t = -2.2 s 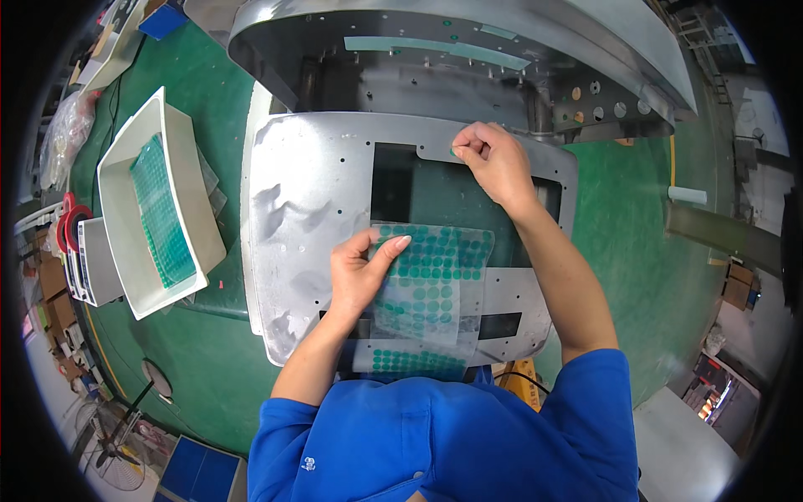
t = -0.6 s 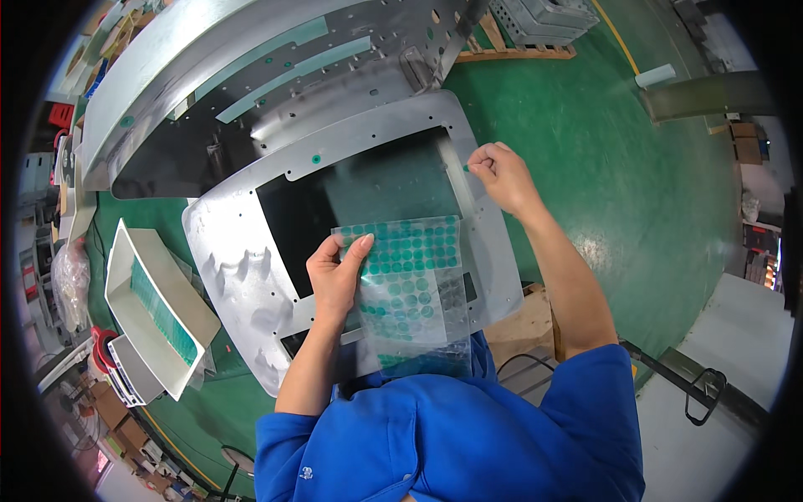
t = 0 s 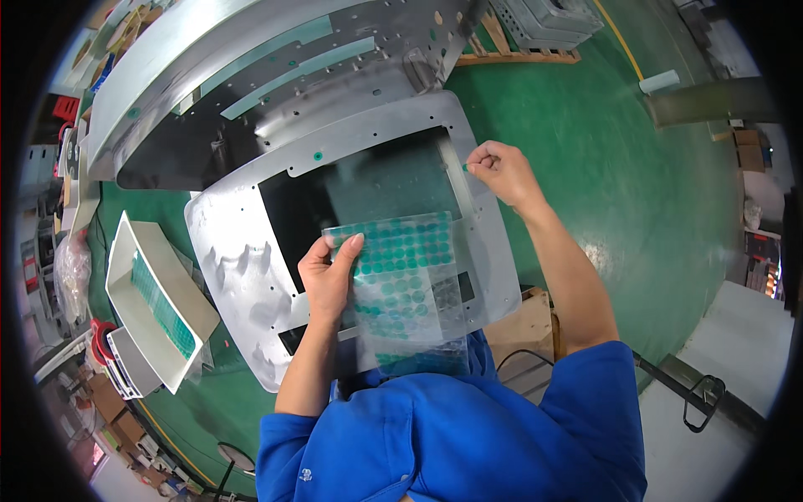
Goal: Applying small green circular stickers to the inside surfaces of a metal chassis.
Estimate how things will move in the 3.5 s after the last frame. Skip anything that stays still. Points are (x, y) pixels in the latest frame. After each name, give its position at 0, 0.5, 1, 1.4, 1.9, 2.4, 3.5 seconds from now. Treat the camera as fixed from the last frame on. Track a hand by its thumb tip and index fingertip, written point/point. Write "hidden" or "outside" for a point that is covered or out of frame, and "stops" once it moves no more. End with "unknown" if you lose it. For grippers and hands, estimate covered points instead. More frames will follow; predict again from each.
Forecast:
clear sheets of green dot stickers: (401, 282) (385, 310) (367, 394) (363, 392) (349, 375) (347, 375) (360, 397)
green dot sticker: hidden hidden hidden hidden (373, 251) (372, 251) (359, 266)
left hand: (357, 239)/(355, 237) (327, 288)/(322, 286) (324, 374)/(316, 374) (314, 361)/(310, 359) (298, 355)/(296, 354) (298, 356)/(295, 353) (330, 367)/(327, 365)
right hand: (473, 168)/(472, 160) (477, 161)/(483, 150) (407, 357)/(398, 346) (384, 336)/(386, 336) (378, 249)/(379, 246) (377, 248)/(379, 249) (362, 358)/(359, 359)

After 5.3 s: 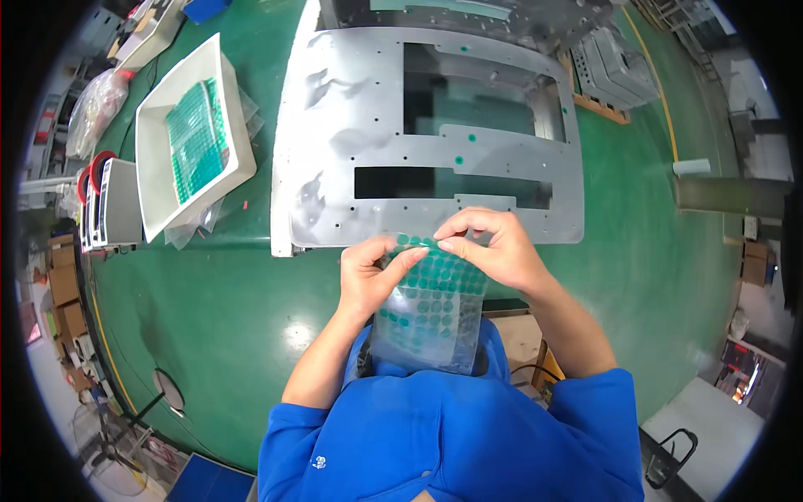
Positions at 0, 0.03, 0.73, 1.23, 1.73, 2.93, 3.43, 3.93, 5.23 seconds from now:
clear sheets of green dot stickers: (429, 295) (432, 296) (449, 292) (445, 288) (443, 284) (401, 223) (401, 223) (399, 229) (295, 53)
gray metal chassis: (437, 136) (437, 136) (437, 136) (437, 136) (437, 136) (437, 136) (437, 136) (437, 136) (467, 42)
left hand: (418, 253)/(414, 250) (422, 255)/(418, 252) (434, 234)/(427, 235) (421, 229)/(415, 234) (420, 228)/(412, 232) (370, 174)/(365, 177) (370, 175)/(366, 175) (369, 174)/(364, 181) (224, 29)/(237, 35)
right hand: (448, 245)/(444, 233) (451, 249)/(449, 238) (520, 211)/(519, 211) (513, 207)/(514, 209) (507, 210)/(515, 204) (410, 87)/(410, 84) (408, 87)/(410, 84) (404, 89)/(410, 78) (619, 114)/(607, 104)

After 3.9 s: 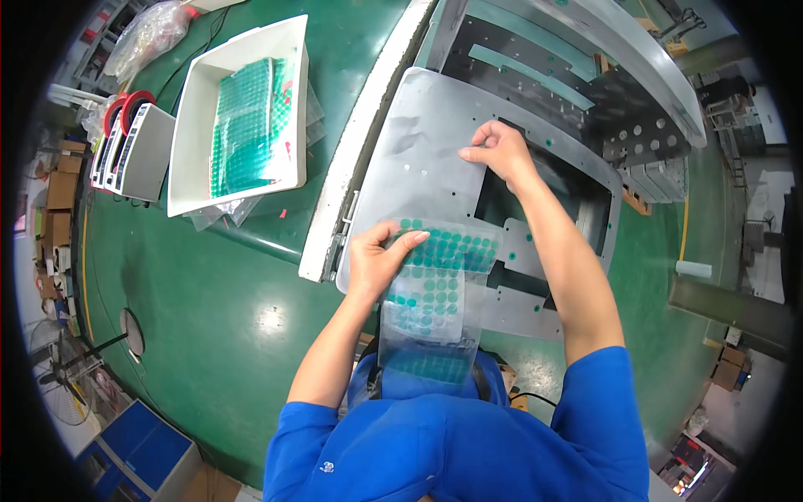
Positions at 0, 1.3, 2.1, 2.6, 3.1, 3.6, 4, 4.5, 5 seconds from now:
clear sheets of green dot stickers: (432, 289) (383, 92) (321, 39) (466, 121) (496, 325) (549, 326) (295, 193) (470, 241) (506, 228)
gray metal chassis: (481, 201) (539, 125) (527, 51) (541, 103) stops
gray metal chassis: hidden hidden hidden outside outside (525, 483) (534, 291) (468, 213) (468, 213)
left hand: (419, 235)/(411, 237) (323, 38)/(331, 46) (365, 11)/(366, 11) (455, 101)/(452, 94) (526, 301)/(528, 299) (553, 299)/(555, 294) (213, 200)/(219, 183) (449, 217)/(445, 214) (493, 208)/(489, 209)
right hand: (465, 156)/(473, 146) (635, 223)/(628, 208) (608, 140)/(598, 128) (532, 352)/(529, 347) (458, 496)/outside outside/(522, 501) (513, 407)/(534, 389) (536, 286)/(547, 265) (506, 204)/(501, 201)

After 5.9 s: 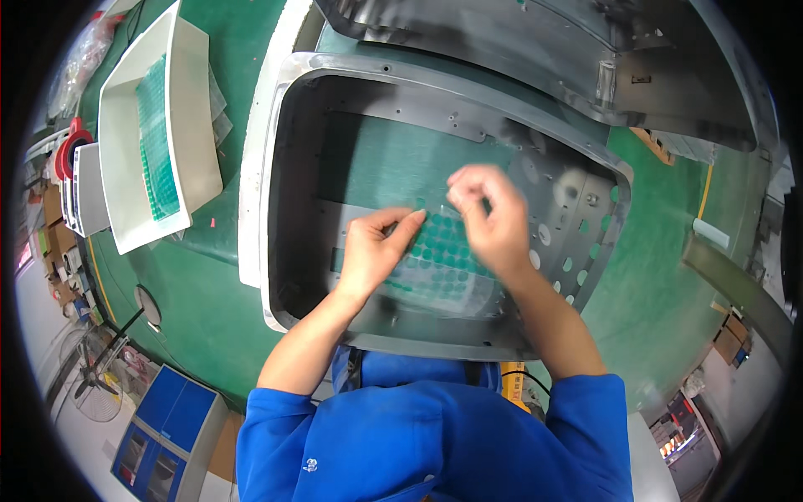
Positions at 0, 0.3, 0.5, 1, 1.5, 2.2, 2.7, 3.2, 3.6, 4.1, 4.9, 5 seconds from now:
clear sheets of green dot stickers: (442, 261) (449, 280) (447, 284) (447, 280) (442, 271) (462, 313) (451, 301) stops
left hand: (422, 219)/(420, 225) (425, 245)/(421, 246) (424, 249)/(423, 250) (425, 246)/(424, 246) (414, 233)/(413, 234) (453, 280)/(452, 274) (445, 264)/(438, 268) (431, 261)/(424, 261) stops
right hand: (461, 191)/(460, 189) (469, 128)/(469, 126) (468, 127)/(466, 126) (465, 125)/(468, 125) (468, 140)/(460, 126) (475, 270)/(477, 263) (497, 235)/(501, 232) (522, 199)/(520, 198) stops

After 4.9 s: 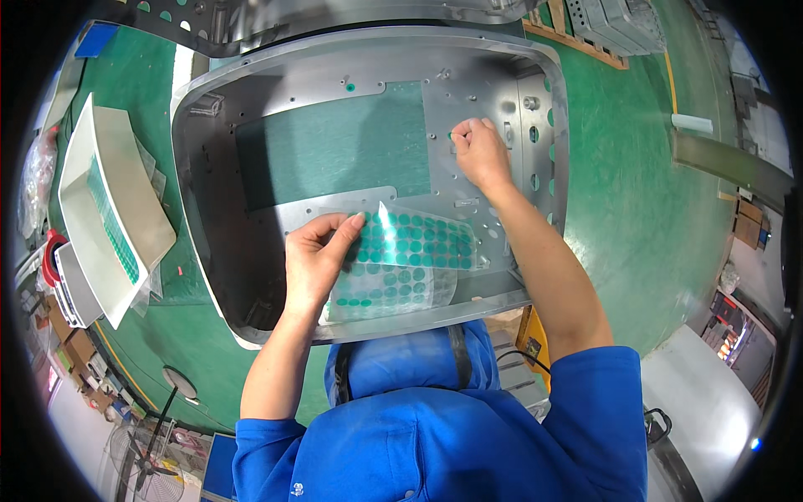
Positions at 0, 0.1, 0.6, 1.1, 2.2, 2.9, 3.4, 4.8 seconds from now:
clear sheets of green dot stickers: (401, 257) (402, 257) (388, 251) (326, 371) (347, 367) (357, 355) hidden (360, 359)
left hand: (361, 218)/(362, 227) (361, 218)/(362, 227) (335, 223)/(336, 228) (305, 376)/(290, 366) (315, 346)/(305, 348) (327, 334)/(317, 337) unknown
right hand: (458, 137)/(462, 136) (457, 137)/(460, 134) (469, 150)/(458, 126) (356, 361)/(351, 345) (370, 215)/(370, 209) (380, 191)/(380, 190) (379, 190)/(379, 187) (375, 292)/(376, 288)

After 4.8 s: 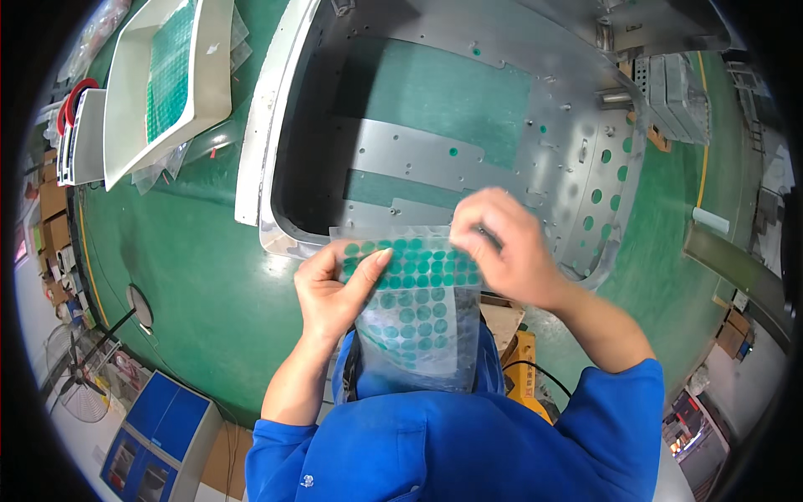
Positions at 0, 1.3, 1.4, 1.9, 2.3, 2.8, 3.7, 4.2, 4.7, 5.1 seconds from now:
clear sheets of green dot stickers: (412, 299) (420, 298) (419, 298) (375, 305) (366, 317) (367, 317) (286, 335) (294, 334) (299, 332) (303, 330)
left hand: (383, 259)/(373, 255) (383, 263)/(372, 260) (383, 263)/(371, 260) (323, 280)/(312, 276) (322, 287)/(309, 281) (326, 289)/(313, 285) (223, 327)/(218, 321) (231, 323)/(227, 318) unknown
right hand: (463, 223)/(467, 219) (469, 175)/(471, 174) (468, 176)/(471, 171) (441, 227)/(438, 206) (429, 263)/(422, 255) (429, 269)/(423, 262) (414, 209)/(414, 209) stops

